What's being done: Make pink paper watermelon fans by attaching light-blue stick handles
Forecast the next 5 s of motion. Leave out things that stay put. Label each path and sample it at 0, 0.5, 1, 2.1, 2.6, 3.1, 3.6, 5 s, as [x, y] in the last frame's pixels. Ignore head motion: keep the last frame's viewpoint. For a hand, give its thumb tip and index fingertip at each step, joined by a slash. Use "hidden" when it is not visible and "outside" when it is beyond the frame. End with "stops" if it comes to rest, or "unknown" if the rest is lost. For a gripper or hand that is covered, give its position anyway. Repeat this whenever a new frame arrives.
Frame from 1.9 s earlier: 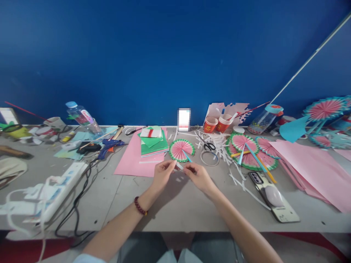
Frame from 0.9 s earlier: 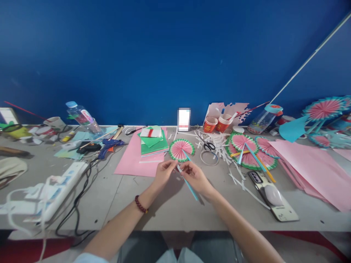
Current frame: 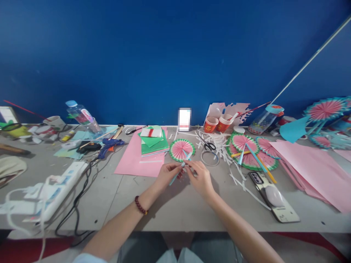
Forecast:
light-blue stick handle: [180, 169] [182, 170] [182, 170] [176, 165] [173, 163] [173, 158] stops
left hand: [184, 167]/[184, 168] [186, 169]/[188, 167] [185, 171]/[188, 169] [179, 162]/[176, 161] [177, 159]/[175, 155] [176, 159]/[174, 156] [176, 160]/[175, 156] [171, 164]/[176, 160]
right hand: [189, 168]/[183, 162] [188, 168]/[184, 167] [188, 169]/[183, 169] [216, 151]/[216, 148] [192, 149]/[186, 149] [188, 151]/[183, 150] [188, 151]/[183, 149] [193, 164]/[183, 157]

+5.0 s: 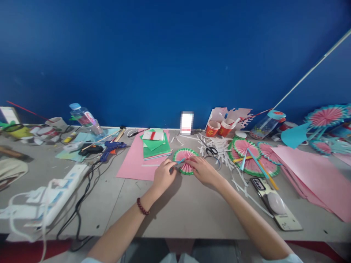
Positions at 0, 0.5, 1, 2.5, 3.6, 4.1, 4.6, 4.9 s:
right hand: [195, 168]/[184, 161] [196, 170]/[186, 166] [195, 171]/[187, 167] [193, 171]/[186, 165] [194, 173]/[185, 168] [194, 174]/[184, 168] [194, 178]/[183, 171] [193, 178]/[183, 172]

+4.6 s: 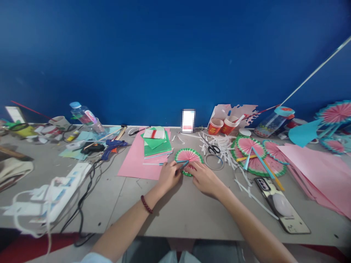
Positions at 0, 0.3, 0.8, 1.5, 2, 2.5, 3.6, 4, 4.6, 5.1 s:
pink and green pleated paper fan: [189, 161] [189, 161] [189, 161] [188, 161] [188, 160] [188, 160] [191, 168] [192, 168] [193, 170] [194, 171]
light-blue stick handle: [181, 166] [181, 165] [180, 164] [179, 164] [175, 162] [173, 161] [176, 162] stops
left hand: [179, 170]/[185, 165] [179, 171]/[186, 165] [179, 171]/[185, 167] [179, 171]/[186, 169] [180, 172]/[186, 169] [186, 173]/[187, 169] [181, 173]/[186, 173] stops
right hand: [196, 177]/[184, 170] [194, 177]/[184, 171] [194, 177]/[184, 170] [194, 177]/[184, 171] [193, 177]/[184, 171] [191, 177]/[183, 170] [190, 169]/[190, 171] [190, 170]/[189, 171] [188, 170]/[188, 172] [187, 171]/[187, 173]

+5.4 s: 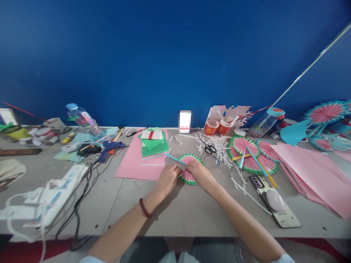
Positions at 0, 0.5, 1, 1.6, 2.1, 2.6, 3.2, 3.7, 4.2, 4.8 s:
pink and green pleated paper fan: [190, 169] [191, 171] [191, 172] [191, 172] [191, 174] [190, 171] [191, 165] [190, 158] [186, 148] [198, 151]
light-blue stick handle: [175, 159] [175, 163] [179, 169] [175, 188] [177, 194] [181, 192] [182, 170] [182, 165] [178, 157] [188, 159]
left hand: [179, 171]/[182, 174] [181, 171]/[185, 171] [177, 170]/[179, 168] [179, 172]/[181, 172] [180, 170]/[181, 173] [182, 171]/[183, 172] [177, 175]/[182, 166] [175, 169]/[181, 164] [171, 164]/[174, 167] [180, 171]/[184, 171]
right hand: [188, 170]/[186, 172] [188, 170]/[188, 177] [189, 170]/[185, 171] [187, 170]/[187, 171] [187, 170]/[186, 172] [189, 169]/[189, 171] [194, 164]/[190, 164] [186, 172]/[184, 170] [184, 176]/[183, 178] [185, 166]/[187, 168]

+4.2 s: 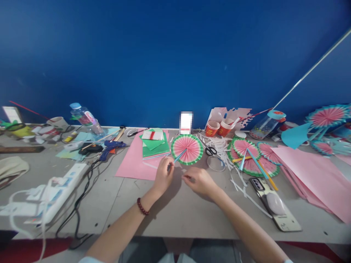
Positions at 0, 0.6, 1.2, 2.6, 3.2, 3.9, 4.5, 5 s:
pink and green pleated paper fan: [187, 149] [198, 151] [189, 150] [173, 153] [176, 155] [177, 156] [181, 161] [181, 161]
light-blue stick handle: [179, 157] [188, 160] [186, 172] [183, 170] [187, 169] [189, 169] [189, 163] [190, 164]
left hand: [172, 165]/[174, 167] [181, 171]/[184, 172] [183, 176]/[181, 179] [177, 164]/[175, 163] [181, 167]/[179, 164] [182, 168]/[180, 161] [182, 172]/[185, 164] [180, 170]/[182, 163]
right hand: [184, 177]/[183, 178] [186, 166]/[187, 168] [187, 171]/[185, 174] [188, 169]/[185, 167] [185, 170]/[183, 163] [189, 168]/[184, 163] [193, 165]/[189, 163] [193, 165]/[189, 163]

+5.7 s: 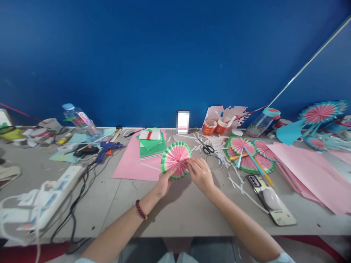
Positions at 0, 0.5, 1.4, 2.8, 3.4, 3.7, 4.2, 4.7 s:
left hand: [176, 167]/[178, 162] [180, 171]/[180, 166] [179, 169]/[178, 162] [173, 163]/[176, 159] [172, 162]/[173, 159] [170, 159]/[170, 159] [168, 158]/[165, 158] [175, 163]/[175, 160]
right hand: [190, 165]/[185, 163] [189, 166]/[184, 167] [187, 167]/[183, 166] [189, 164]/[186, 161] [193, 162]/[189, 163] [195, 160]/[191, 160] [195, 159]/[192, 160] [190, 163]/[188, 160]

